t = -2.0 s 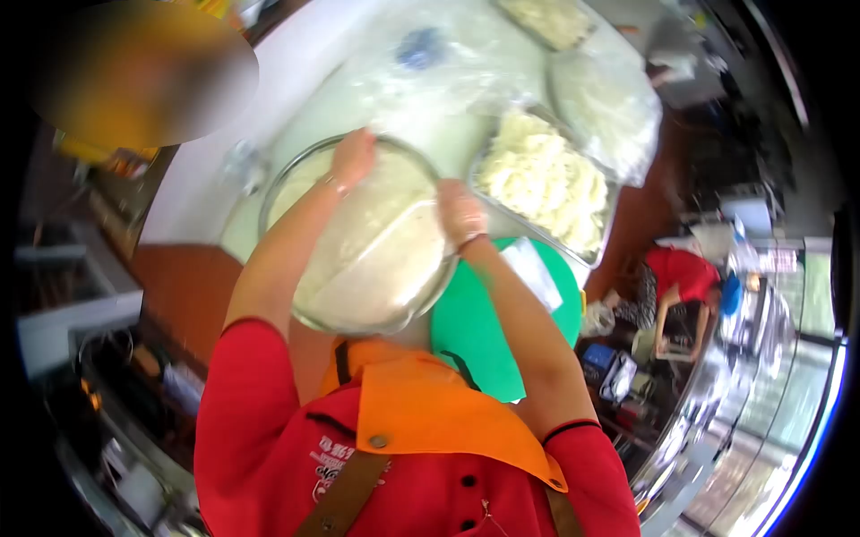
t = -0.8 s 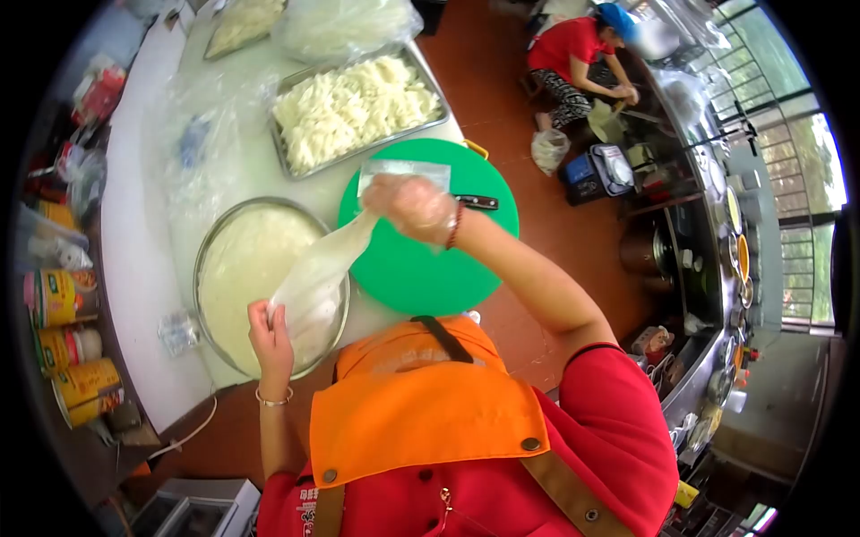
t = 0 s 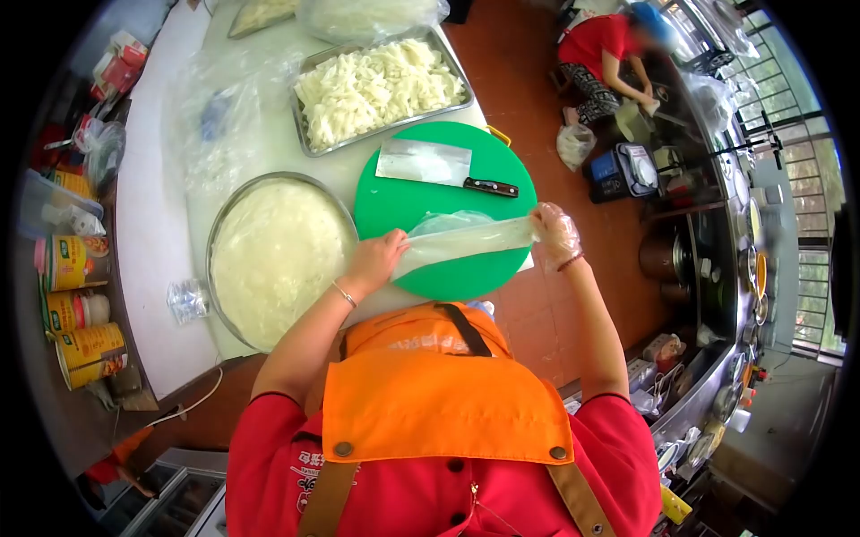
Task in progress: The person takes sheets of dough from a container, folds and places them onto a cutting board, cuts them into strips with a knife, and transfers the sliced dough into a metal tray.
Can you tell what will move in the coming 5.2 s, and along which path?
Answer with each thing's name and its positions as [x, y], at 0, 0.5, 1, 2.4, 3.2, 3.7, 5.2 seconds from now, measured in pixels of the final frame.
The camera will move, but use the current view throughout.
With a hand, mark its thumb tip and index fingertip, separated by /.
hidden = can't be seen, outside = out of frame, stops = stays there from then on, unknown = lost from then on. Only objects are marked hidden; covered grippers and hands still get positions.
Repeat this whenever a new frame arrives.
cleaver with black handle: [441, 166] [432, 163] [426, 145] stops
thin translucent dough sheet: [464, 239] [410, 245] stops
thin translucent dough sheet: hidden [269, 258] [284, 260] [278, 278] [269, 264] [290, 273] [300, 282]
left hand: [406, 247]/[400, 240] [342, 217]/[346, 207] [238, 217]/[233, 217] [283, 239]/[283, 232] [203, 240]/[203, 242] [258, 253]/[255, 250] [257, 326]/[248, 323]
right hand: [532, 219]/[534, 218] [476, 185]/[479, 178] [471, 150]/[471, 146] [287, 216]/[289, 227] [261, 188]/[266, 189] [287, 225]/[291, 240] [312, 207]/[305, 203]

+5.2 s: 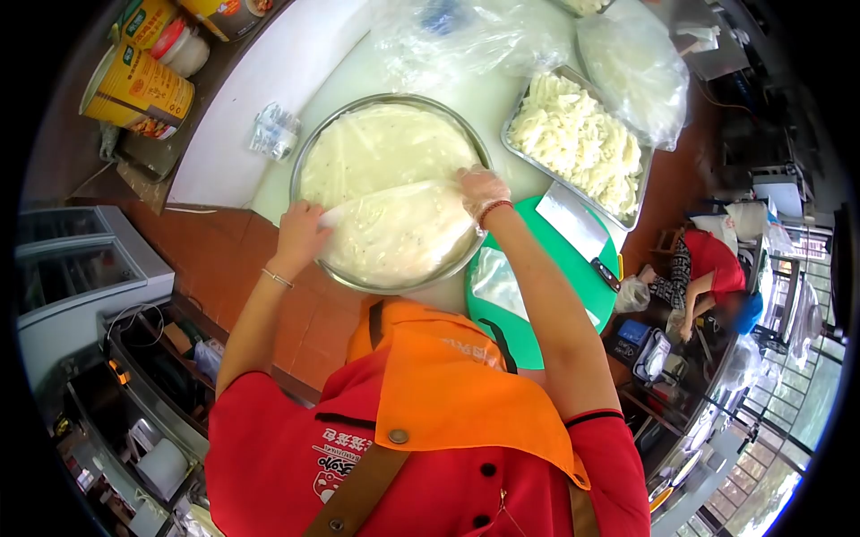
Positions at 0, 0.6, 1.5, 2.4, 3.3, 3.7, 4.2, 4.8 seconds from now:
cleaver with black handle: [579, 231] [579, 231] [579, 231] [604, 310] [588, 343] [577, 336] stops
thin translucent dough sheet: [396, 228] [407, 244] [541, 305] [524, 295] stops
left hand: [324, 226]/[319, 216] [346, 228]/[342, 225] [509, 271]/[508, 263] [618, 284]/[646, 289] [605, 316]/[617, 314] [597, 316]/[610, 312] [591, 314]/[604, 309] [590, 301]/[602, 298]
right hand: [469, 186]/[465, 174] [483, 234]/[478, 233] [601, 330]/[599, 332] [600, 343]/[606, 352] [574, 377]/[578, 385] [559, 373]/[564, 380] [555, 367]/[560, 376] [559, 364]/[563, 372]

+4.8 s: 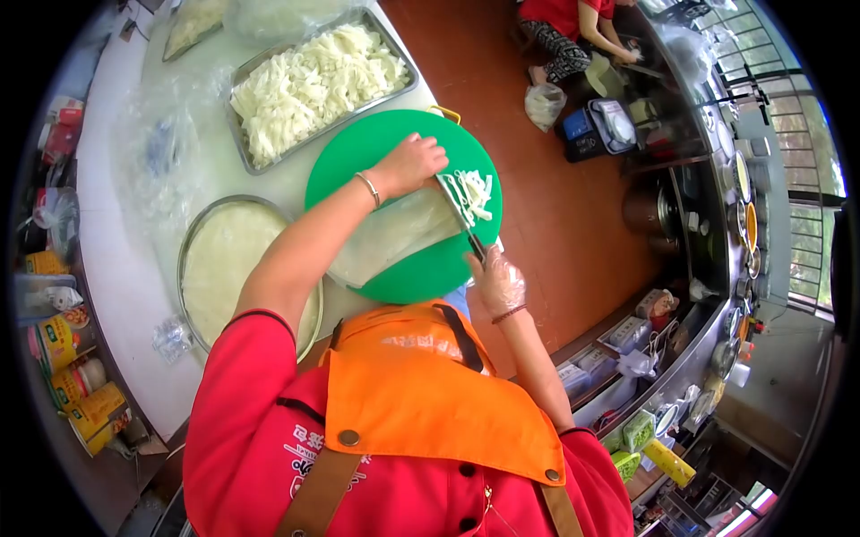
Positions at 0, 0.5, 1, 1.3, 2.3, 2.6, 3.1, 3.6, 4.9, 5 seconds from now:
cleaver with black handle: [460, 213] [442, 216] [430, 223] [417, 224] [400, 245] [393, 247] [386, 254] [374, 263] [346, 254] [349, 253]
thin translucent dough sheet: [396, 234] [396, 234] [396, 234] [396, 234] [396, 234] [396, 234] [396, 234] [396, 234] [357, 261] [360, 259]
left hand: [434, 180]/[438, 166] [418, 184]/[419, 169] [404, 195]/[402, 181] [392, 193]/[389, 180] [371, 217]/[369, 203] [366, 222]/[361, 208] [358, 229]/[349, 213] [353, 242]/[341, 228] [338, 259]/[320, 248] [342, 263]/[326, 253]
right hand: [469, 257]/[487, 256] [455, 264]/[474, 260] [442, 265]/[461, 262] [437, 267]/[456, 266] [423, 288]/[440, 285] [416, 287]/[434, 283] [412, 292]/[431, 287] [400, 302]/[420, 294] [386, 294]/[404, 285] [394, 292]/[413, 283]

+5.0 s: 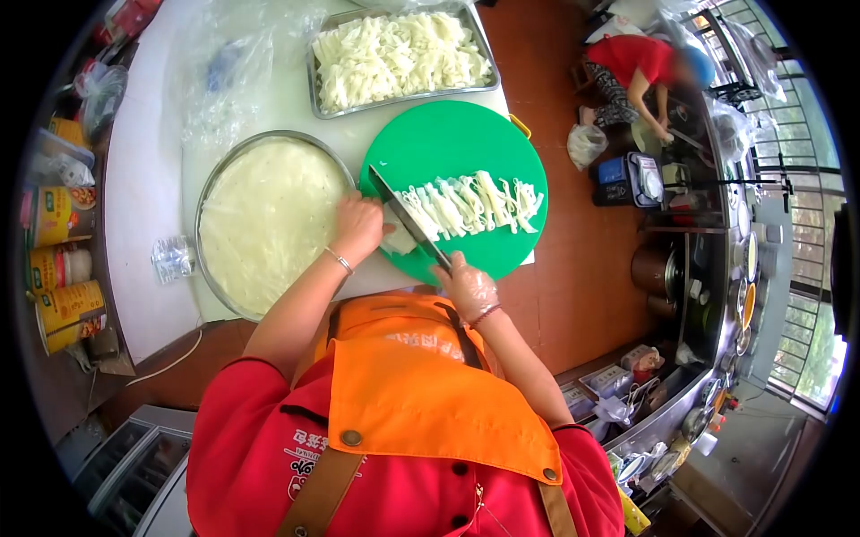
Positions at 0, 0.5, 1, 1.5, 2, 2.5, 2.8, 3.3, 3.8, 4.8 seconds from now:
cleaver with black handle: [406, 217] [455, 199] [434, 213] [407, 199] [426, 225] [437, 233] [410, 221] [443, 216] [560, 235] [457, 128]
thin translucent dough sheet: [396, 234] [420, 231] [421, 225] [417, 230] [416, 233] [406, 225] [398, 223] hidden hidden hidden
bunch of cut dough strips: [469, 205] [469, 205] [469, 205] [469, 205] [469, 205] [469, 205] [469, 205] [469, 205] [469, 205] [431, 85]
left hand: [387, 229]/[374, 214] [426, 233]/[424, 214] [404, 235]/[414, 217] [407, 239]/[419, 226] [402, 244]/[411, 232] [394, 247]/[406, 235] [389, 243]/[401, 229] [393, 238]/[402, 223] [386, 214]/[381, 211] [442, 92]/[415, 86]
right hand: [435, 270]/[454, 266] [477, 258]/[493, 259] [468, 271]/[485, 269] [438, 251]/[459, 245] [461, 277]/[480, 271] [470, 286]/[490, 282] [444, 269]/[464, 265] [475, 273]/[484, 273] [558, 272]/[552, 290] [464, 156]/[474, 170]

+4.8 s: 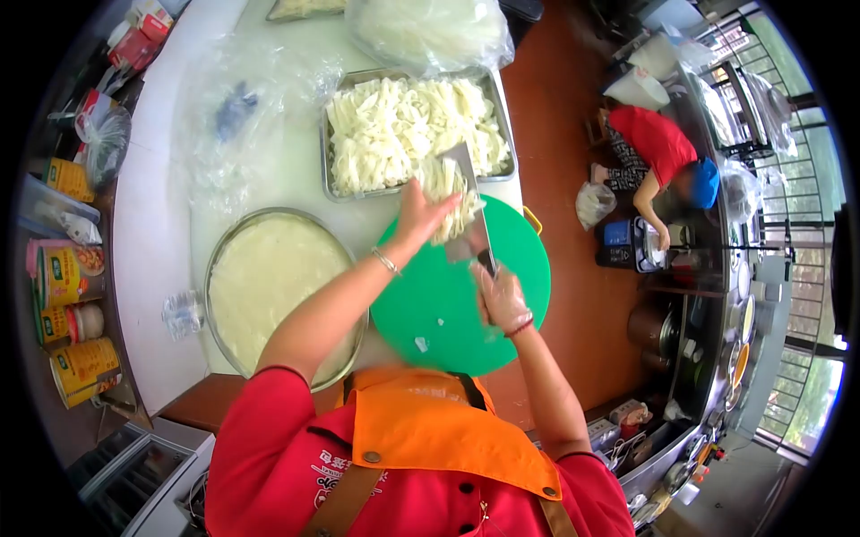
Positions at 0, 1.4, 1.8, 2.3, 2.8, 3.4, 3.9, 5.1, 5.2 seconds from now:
cleaver with black handle: [469, 222] [463, 241] stops
thin translucent dough sheet: [279, 289] [299, 296] [297, 313] [305, 327] [309, 322] [305, 328] [300, 371] [461, 316] [461, 317]
left hand: [458, 196]/[430, 181] [251, 238]/[247, 239] [273, 273]/[268, 272] [253, 347]/[248, 339] [308, 400]/[307, 393] [256, 350]/[249, 350] [246, 365]/[249, 366] [404, 300]/[412, 285] [419, 318]/[432, 302]
right hand: [473, 269]/[482, 276] [491, 298]/[499, 287] [350, 298]/[349, 300] [315, 278]/[319, 277] [347, 281]/[342, 264] [338, 284]/[335, 280] [347, 365]/[350, 359] [517, 284]/[528, 276] [499, 283]/[509, 273]

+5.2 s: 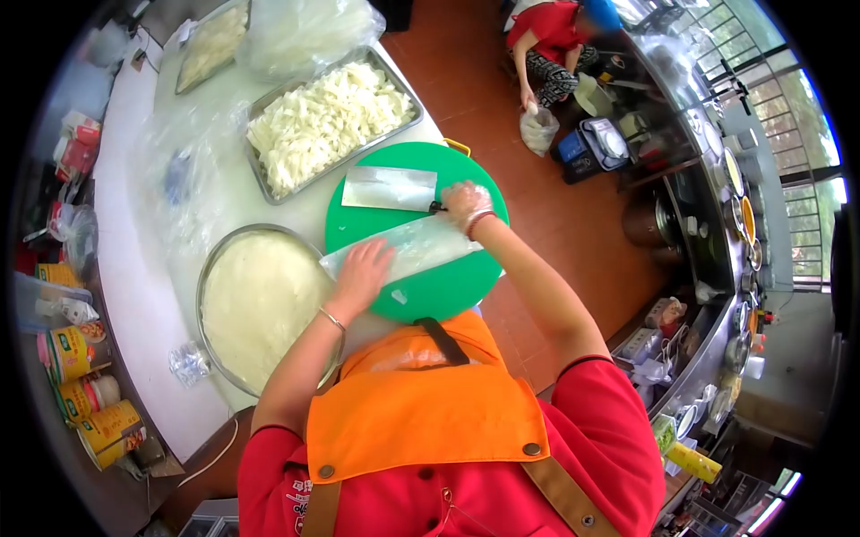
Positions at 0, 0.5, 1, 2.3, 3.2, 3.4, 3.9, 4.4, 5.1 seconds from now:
cleaver with black handle: [399, 191] [396, 174] stops
thin translucent dough sheet: [414, 247] [381, 252] stops
thin translucent dough sheet: [262, 302] [262, 302] [252, 314] [246, 317] [248, 334] [252, 340] [236, 345] [255, 351] [235, 373]
left hand: [382, 269]/[387, 248] [247, 275]/[239, 263] [224, 259]/[221, 261] [221, 267]/[217, 267] [258, 297]/[257, 292] [259, 319]/[254, 312] [235, 361]/[231, 357] [243, 363]/[229, 354] [217, 383]/[216, 383]
right hand: [445, 209]/[452, 198] [442, 174]/[442, 175] [428, 215]/[424, 196] [407, 246]/[403, 236] [284, 296]/[262, 277] [273, 290]/[273, 288] [291, 299]/[288, 298] [293, 275]/[281, 262] [276, 310]/[280, 307]

